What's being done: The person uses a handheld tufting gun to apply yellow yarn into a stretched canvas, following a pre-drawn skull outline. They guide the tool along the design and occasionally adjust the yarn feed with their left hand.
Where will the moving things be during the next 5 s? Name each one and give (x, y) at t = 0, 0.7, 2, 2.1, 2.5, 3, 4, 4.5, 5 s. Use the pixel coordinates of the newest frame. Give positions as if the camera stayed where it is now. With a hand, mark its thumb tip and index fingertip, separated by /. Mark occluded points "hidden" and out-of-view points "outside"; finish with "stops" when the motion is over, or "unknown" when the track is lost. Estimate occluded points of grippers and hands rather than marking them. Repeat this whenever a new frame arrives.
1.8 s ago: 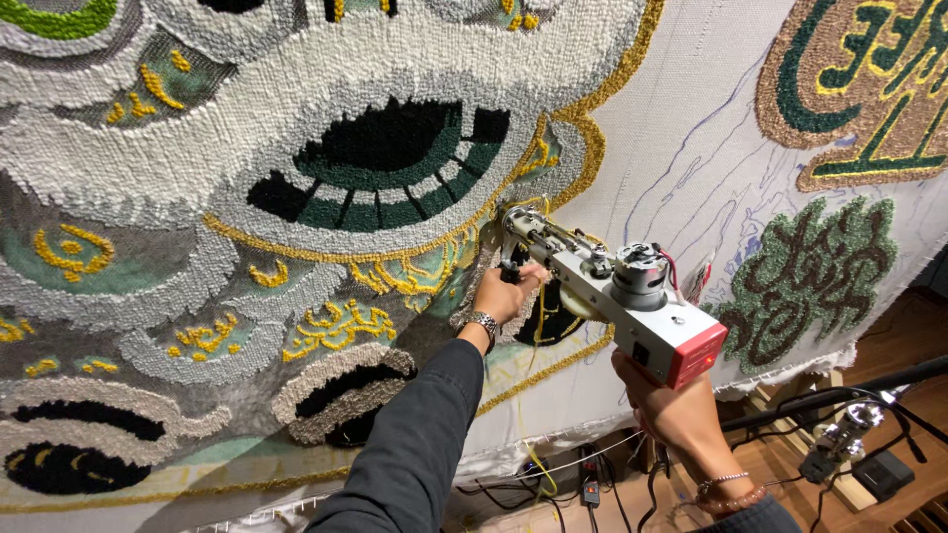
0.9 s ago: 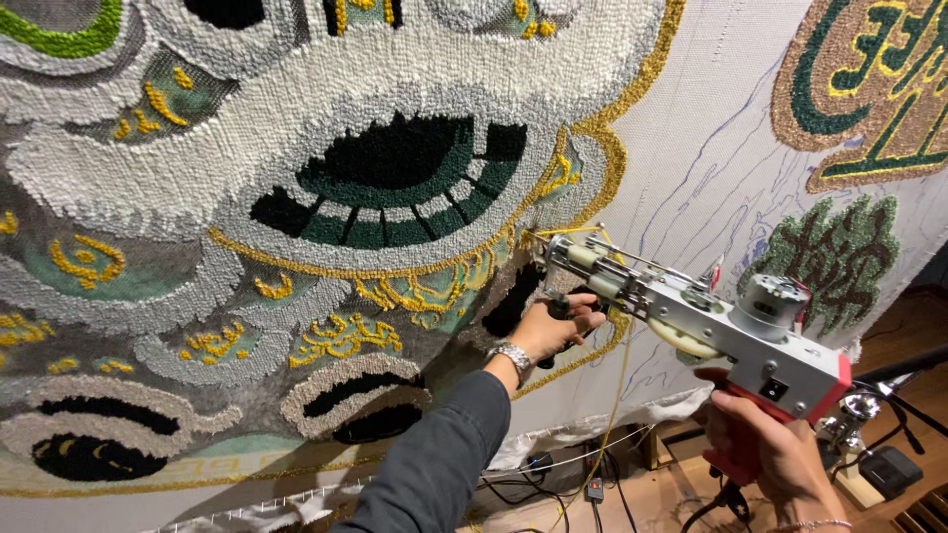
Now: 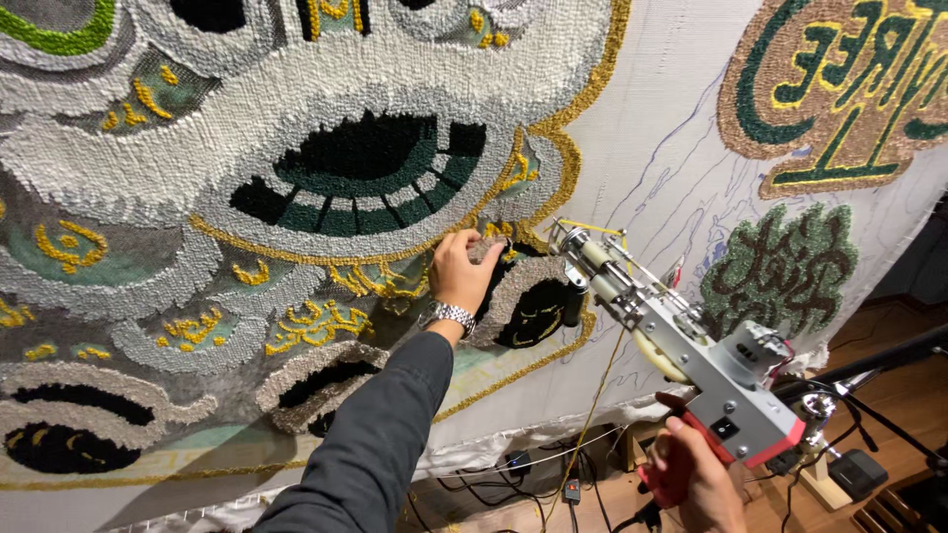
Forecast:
grey and red tufting gun: (690, 363) (663, 373) (660, 395) (664, 400) (640, 389) (568, 426) (403, 471) (383, 474) (372, 470)
yellow yarn strand: (615, 355) (594, 370) (563, 403) (563, 408) (548, 411) (497, 447) (464, 406) (453, 409) (447, 403)
left hand: (499, 242)/(478, 240) (484, 250)/(480, 258) (541, 375)/(541, 353) (540, 378)/(543, 359) (509, 385)/(523, 378) (469, 384)/(482, 398) (498, 406)/(511, 413) (509, 412)/(524, 420) (517, 414)/(532, 422)
right hand: (674, 419)/(660, 399) (651, 433)/(647, 435) (669, 466)/(672, 465) (676, 469)/(677, 480) (683, 453)/(635, 458) (595, 516)/(562, 465) (481, 424)/(473, 419) (463, 428)/(469, 423) (451, 431)/(457, 423)

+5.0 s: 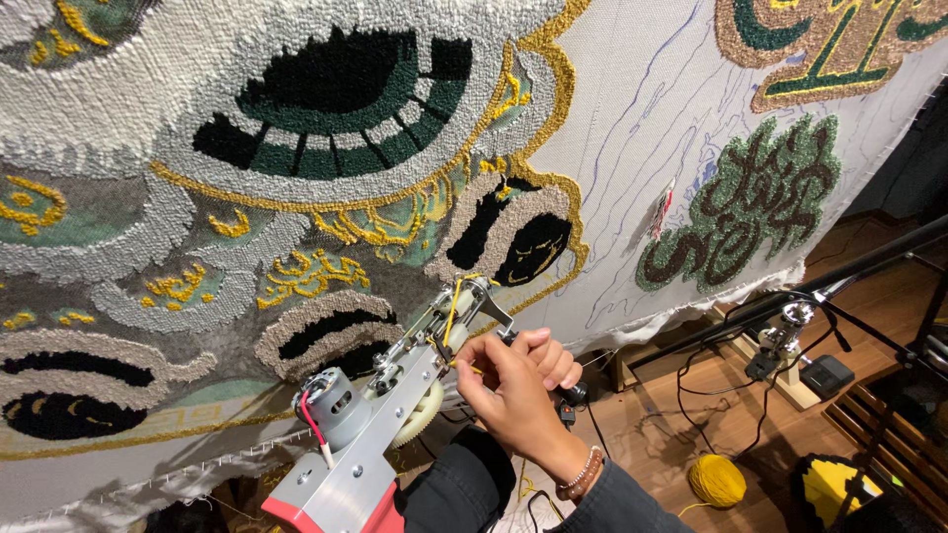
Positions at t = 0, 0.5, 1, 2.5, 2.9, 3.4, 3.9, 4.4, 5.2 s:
grey and red tufting gun: (376, 417) (378, 421) (378, 422) (394, 425) (402, 426) (390, 418) (431, 401) (489, 403) (602, 298)
yellow yarn strand: (452, 343) (451, 335) (454, 335) (509, 316) (515, 321) (506, 317) (508, 305) (504, 289) (465, 257)
left hand: (519, 353)/(535, 359) (520, 352)/(536, 357) (523, 348)/(541, 354) (528, 336)/(539, 363) (532, 340)/(537, 361) (526, 337)/(535, 356) (518, 333)/(532, 353) (467, 314)/(484, 325) (489, 305)/(475, 288)
right hand: (458, 371)/(463, 362) (457, 369)/(461, 355) (467, 359)/(468, 345) (533, 320)/(522, 316) (541, 303)/(520, 316) (527, 323)/(514, 310) (524, 319)/(514, 297) (535, 320)/(527, 296) (662, 326)/(635, 340)

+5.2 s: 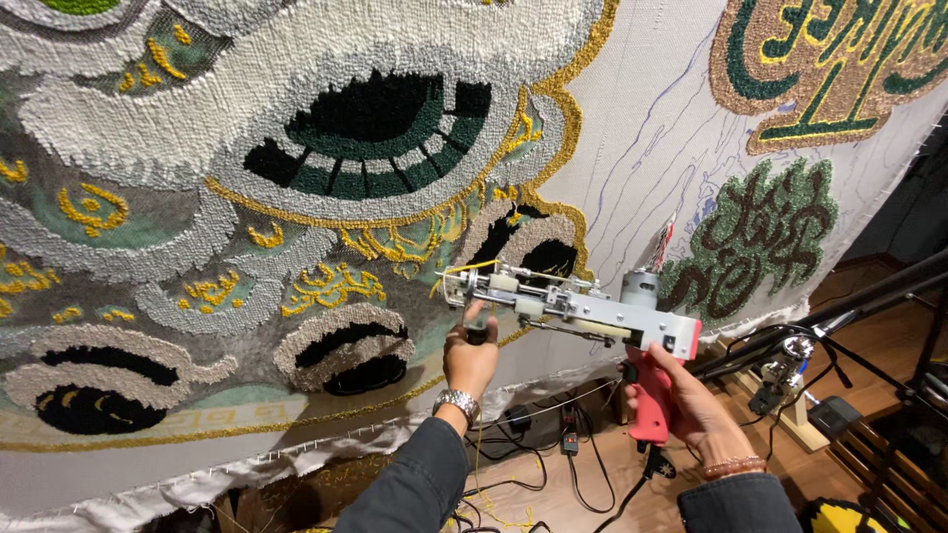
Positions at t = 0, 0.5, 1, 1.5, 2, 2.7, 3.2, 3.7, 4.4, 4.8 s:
grey and red tufting gun: (600, 317) (623, 313) (624, 318) (628, 306) (625, 298) (616, 288) (571, 273) (567, 267) stops
yellow yarn strand: (474, 274) (514, 366) (512, 362) (510, 350) (508, 338) (505, 330) (508, 314) (504, 304) (491, 361) (503, 295)
left hand: (494, 320)/(482, 304) (522, 320)/(529, 327) (522, 331)/(532, 328) (525, 298)/(523, 305) (524, 281)/(521, 299) (517, 271)/(510, 286) (489, 260)/(477, 269) (474, 249)/(466, 260) stops
right hand: (655, 345)/(631, 359) (665, 345)/(656, 350) (675, 353)/(657, 365) (648, 350)/(634, 357) (643, 342)/(633, 349) (620, 325)/(608, 338) (554, 317)/(564, 323) (550, 301)/(551, 318) (543, 298)/(541, 315) (540, 310)/(548, 333)

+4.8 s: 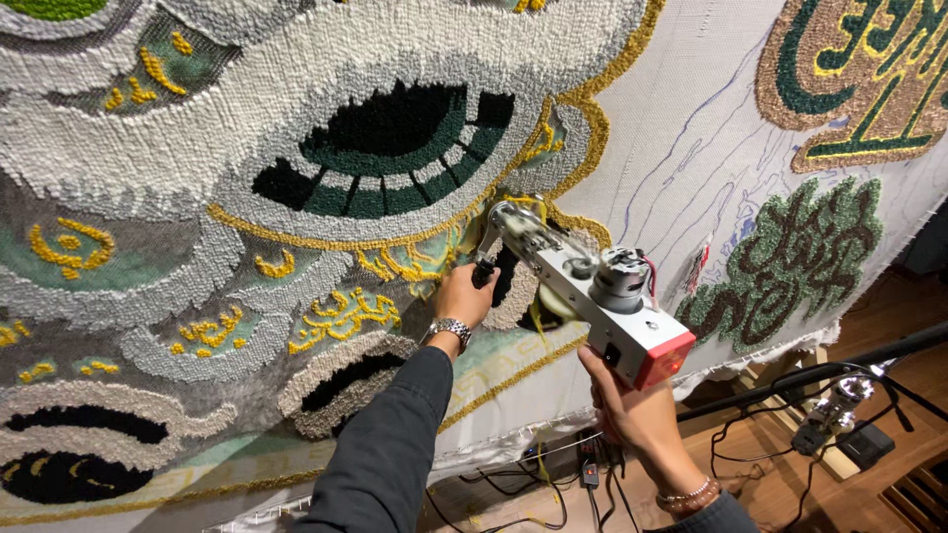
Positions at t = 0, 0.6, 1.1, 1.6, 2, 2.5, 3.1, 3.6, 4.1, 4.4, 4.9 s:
grey and red tufting gun: (600, 301) (593, 297) (591, 295) (614, 289) (616, 290) (596, 288) (597, 287) (633, 290) (704, 311) (716, 322) (727, 351)
yellow yarn strand: (536, 333) (531, 372) (522, 331) (521, 331) (517, 361) (529, 326) (505, 341) (527, 405) (568, 335) (568, 344) (598, 348)
left hand: (496, 272)/(488, 283) (496, 270)/(501, 272) (512, 265)/(508, 274) (504, 266)/(496, 279) (505, 264)/(495, 270) (507, 259)/(500, 266) (505, 255)/(497, 262) (528, 264)/(527, 271) (586, 304)/(579, 308) (582, 312)/(571, 316) (547, 258)/(529, 265)
right hand: (585, 356)/(593, 381) (602, 359)/(615, 347) (610, 360)/(627, 354) (603, 344)/(597, 356) (606, 335)/(591, 353) (595, 349)/(609, 325) (595, 345)/(615, 307) (630, 353)/(633, 358) (734, 374)/(693, 367) (740, 390)/(689, 380) (743, 416)/(693, 400)

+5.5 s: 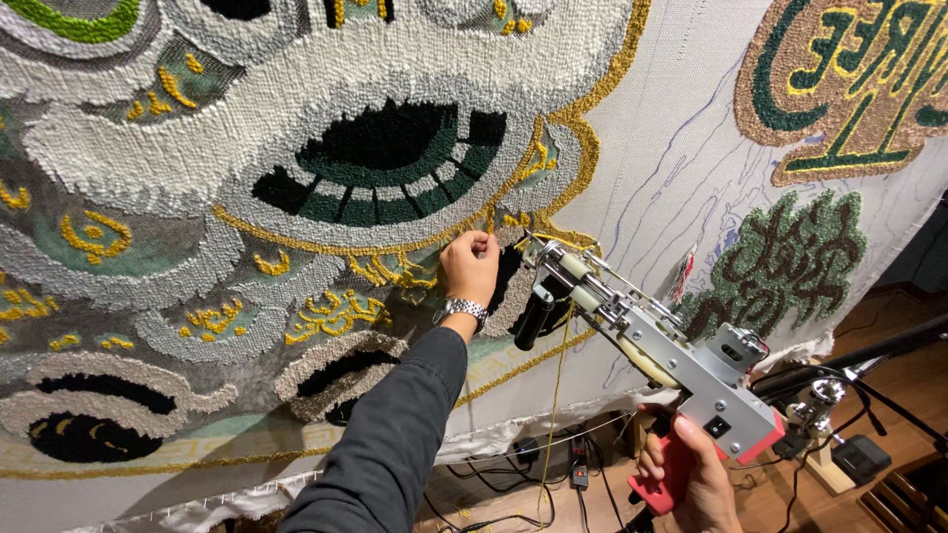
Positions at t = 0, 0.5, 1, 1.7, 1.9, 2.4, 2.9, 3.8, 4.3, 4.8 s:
grey and red tufting gun: (670, 363) (664, 355) (657, 334) (634, 305) (615, 294) (583, 283) (589, 286) (676, 330) (680, 354) (664, 366)
yellow yarn strand: (563, 355) (547, 357) (539, 356) (525, 346) (520, 342) (510, 340) (544, 325) (559, 345) (582, 348) (569, 364)
left hand: (492, 236)/(486, 242) (519, 300)/(512, 287) (554, 305)/(551, 306) (540, 294)/(530, 298) (531, 279)/(526, 285) (511, 257)/(507, 261) (515, 260)/(514, 259) (574, 289)/(560, 290) (495, 216)/(485, 211) (496, 236)/(487, 232)
right hand: (682, 420)/(644, 407) (678, 412)/(640, 406) (671, 386)/(632, 382) (642, 350)/(630, 361) (609, 338)/(600, 348) (565, 325)/(573, 351) (575, 332)/(585, 354) (688, 394)/(645, 383) (685, 416)/(647, 404) (676, 430)/(654, 433)

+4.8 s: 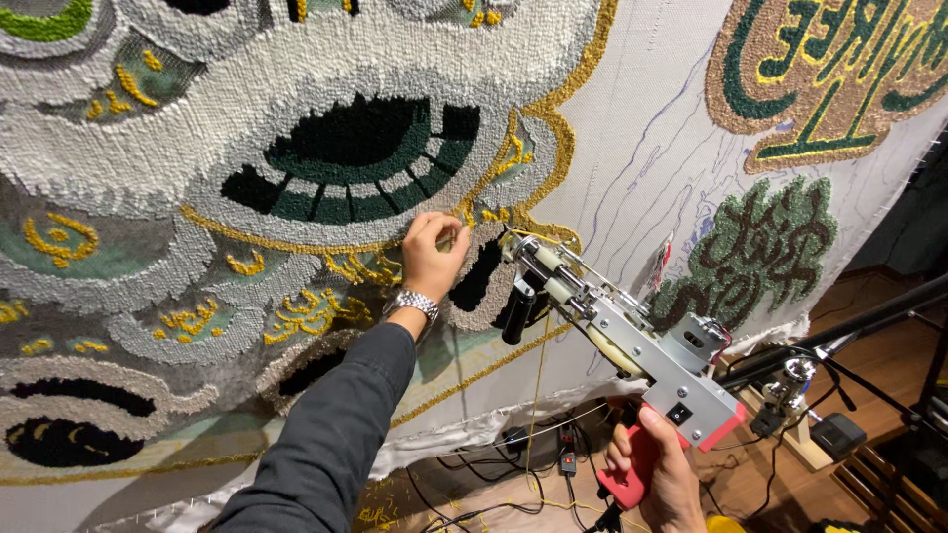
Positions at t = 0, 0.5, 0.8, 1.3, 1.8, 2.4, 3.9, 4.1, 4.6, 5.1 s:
grey and red tufting gun: (634, 349) (631, 350) (628, 350) (620, 348) (617, 336) (606, 328) (595, 324) (590, 321) (552, 306) (543, 300)
yellow yarn strand: (542, 352) (536, 355) (534, 353) (512, 366) (500, 361) (493, 359) (489, 359) (488, 357) (475, 344) (478, 348)
left hand: (466, 228)/(457, 224) (460, 231)/(455, 235) (472, 275)/(450, 287) (521, 338)/(515, 316) (518, 332)/(508, 338) (512, 331)/(504, 342) (505, 319)/(503, 318) (503, 318)/(502, 312) (480, 297)/(477, 297) (466, 280)/(466, 284)
right hand: (646, 411)/(625, 415) (641, 414)/(619, 413) (638, 411)/(632, 423) (641, 407)/(599, 407) (631, 392)/(599, 394) (620, 384)/(585, 384) (608, 378)/(576, 380) (601, 374)/(575, 377) (540, 354)/(550, 379) (526, 348)/(523, 360)

